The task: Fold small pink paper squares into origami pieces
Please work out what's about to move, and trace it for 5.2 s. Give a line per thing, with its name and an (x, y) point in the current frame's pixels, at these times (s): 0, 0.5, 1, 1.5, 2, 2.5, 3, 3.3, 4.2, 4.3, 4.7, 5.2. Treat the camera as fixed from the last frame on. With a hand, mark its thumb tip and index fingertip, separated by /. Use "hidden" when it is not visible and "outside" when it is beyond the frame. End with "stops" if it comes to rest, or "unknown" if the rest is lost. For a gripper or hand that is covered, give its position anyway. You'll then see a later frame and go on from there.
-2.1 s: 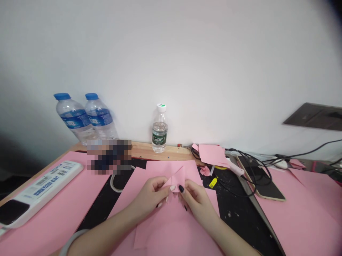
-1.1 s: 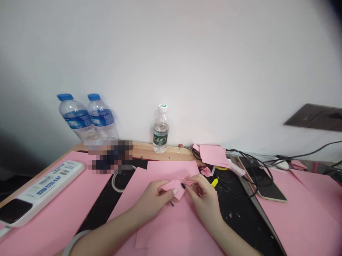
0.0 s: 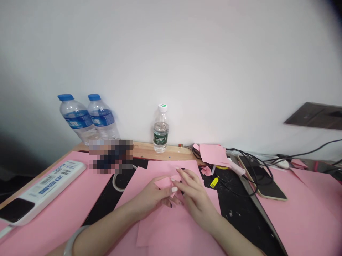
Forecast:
small folded pink origami paper: (172, 183) (175, 188) (178, 183) (178, 183) (178, 184) (179, 183) (179, 184) (178, 183) (177, 189) (176, 189) (174, 188) (175, 193)
left hand: (179, 187)/(182, 181) (183, 195)/(179, 196) (178, 184)/(178, 190) (178, 186)/(177, 194) (178, 186)/(177, 197) (177, 184)/(178, 195) (178, 186)/(176, 199) (177, 183)/(173, 193) (179, 187)/(183, 191) (180, 187)/(183, 191) (177, 183)/(181, 186) (183, 191)/(184, 195)
right hand: (186, 191)/(173, 181) (179, 186)/(183, 195) (181, 183)/(188, 193) (180, 183)/(187, 193) (179, 186)/(187, 194) (181, 187)/(184, 193) (179, 191)/(183, 195) (180, 191)/(184, 186) (184, 185)/(185, 191) (185, 185)/(186, 194) (186, 190)/(175, 183) (185, 188)/(177, 186)

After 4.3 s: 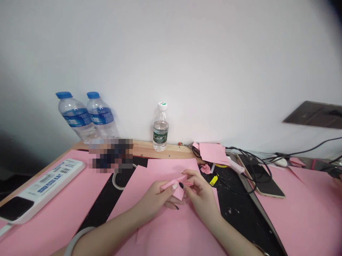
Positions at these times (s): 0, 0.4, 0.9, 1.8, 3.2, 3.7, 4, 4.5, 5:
small folded pink origami paper: (176, 187) (174, 186) (175, 191) (173, 188) (171, 179) (172, 179) (174, 183) (180, 201) (178, 198)
left hand: (180, 185)/(183, 189) (177, 181)/(181, 184) (182, 189)/(184, 193) (178, 184)/(182, 187) (176, 183)/(179, 176) (180, 185)/(181, 179) (182, 190)/(185, 185) (186, 211)/(190, 214) (185, 206)/(190, 208)
right hand: (185, 184)/(186, 192) (185, 188)/(175, 181) (185, 186)/(177, 184) (185, 190)/(173, 182) (188, 190)/(180, 173) (180, 187)/(181, 191) (181, 183)/(186, 185) (177, 195)/(185, 204) (181, 189)/(186, 206)

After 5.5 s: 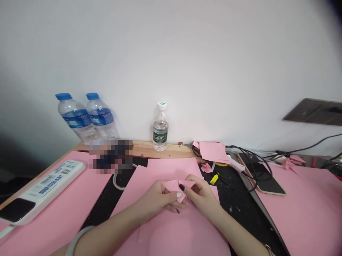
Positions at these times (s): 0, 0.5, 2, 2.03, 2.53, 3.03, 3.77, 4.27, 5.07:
small folded pink origami paper: (178, 188) (177, 186) (174, 187) (174, 187) (175, 187) (175, 187) (177, 183) (177, 176) (178, 185)
left hand: (184, 193)/(186, 195) (177, 182)/(180, 176) (181, 192)/(181, 175) (181, 192)/(181, 174) (181, 193)/(179, 172) (182, 195)/(179, 176) (180, 188)/(175, 171) unknown
right hand: (181, 184)/(185, 193) (186, 188)/(179, 192) (182, 180)/(189, 185) (183, 180)/(188, 184) (183, 183)/(188, 196) (182, 182)/(190, 197) (184, 178)/(190, 191) (182, 180)/(183, 176) (188, 184)/(176, 178)

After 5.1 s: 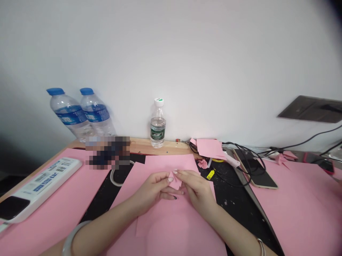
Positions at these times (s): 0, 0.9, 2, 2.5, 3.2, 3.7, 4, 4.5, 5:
left hand: (175, 179)/(177, 182) (179, 189)/(178, 190) (183, 191)/(183, 196) (179, 181)/(179, 193) (175, 180)/(175, 183) (176, 179)/(176, 190) (174, 176)/(181, 181) (176, 178)/(184, 181) (179, 182)/(184, 183)
right hand: (185, 180)/(173, 174) (185, 177)/(180, 178) (179, 179)/(184, 195) (179, 179)/(183, 192) (180, 175)/(182, 186) (181, 178)/(180, 181) (181, 181)/(176, 173) (186, 181)/(177, 171) (187, 181)/(177, 178)

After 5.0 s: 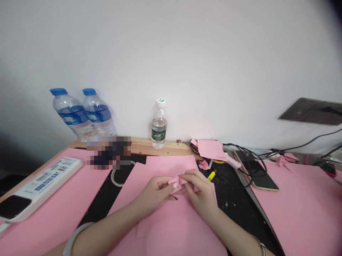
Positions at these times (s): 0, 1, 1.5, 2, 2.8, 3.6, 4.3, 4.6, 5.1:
left hand: (180, 183)/(185, 184) (177, 181)/(181, 181) (181, 189)/(181, 194) (180, 189)/(178, 196) (171, 181)/(176, 170) (167, 181)/(176, 173) (170, 171)/(173, 186) (173, 175)/(172, 193) (176, 180)/(170, 194)
right hand: (188, 182)/(178, 179) (186, 183)/(176, 175) (181, 183)/(187, 194) (179, 182)/(188, 193) (180, 181)/(178, 182) (179, 184)/(176, 185) (179, 180)/(177, 183) stops

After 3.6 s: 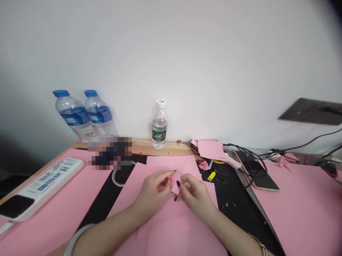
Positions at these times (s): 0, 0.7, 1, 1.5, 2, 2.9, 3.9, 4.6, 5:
small folded pink origami paper: (175, 183) (176, 182) (177, 183) (177, 184) (177, 185) (176, 188) (173, 178) (178, 175) (176, 180)
left hand: (168, 181)/(177, 173) (170, 171)/(174, 186) (173, 175)/(173, 193) (176, 180)/(171, 193) (178, 184)/(174, 195) (182, 193)/(180, 198) (174, 178)/(167, 191) (171, 176)/(170, 185) (174, 178)/(176, 189)
right hand: (179, 184)/(177, 185) (179, 180)/(178, 183) (179, 179)/(178, 183) (179, 178)/(179, 182) (179, 179)/(179, 183) (176, 182)/(183, 190) (182, 182)/(182, 185) (184, 175)/(185, 188) (183, 178)/(183, 176)

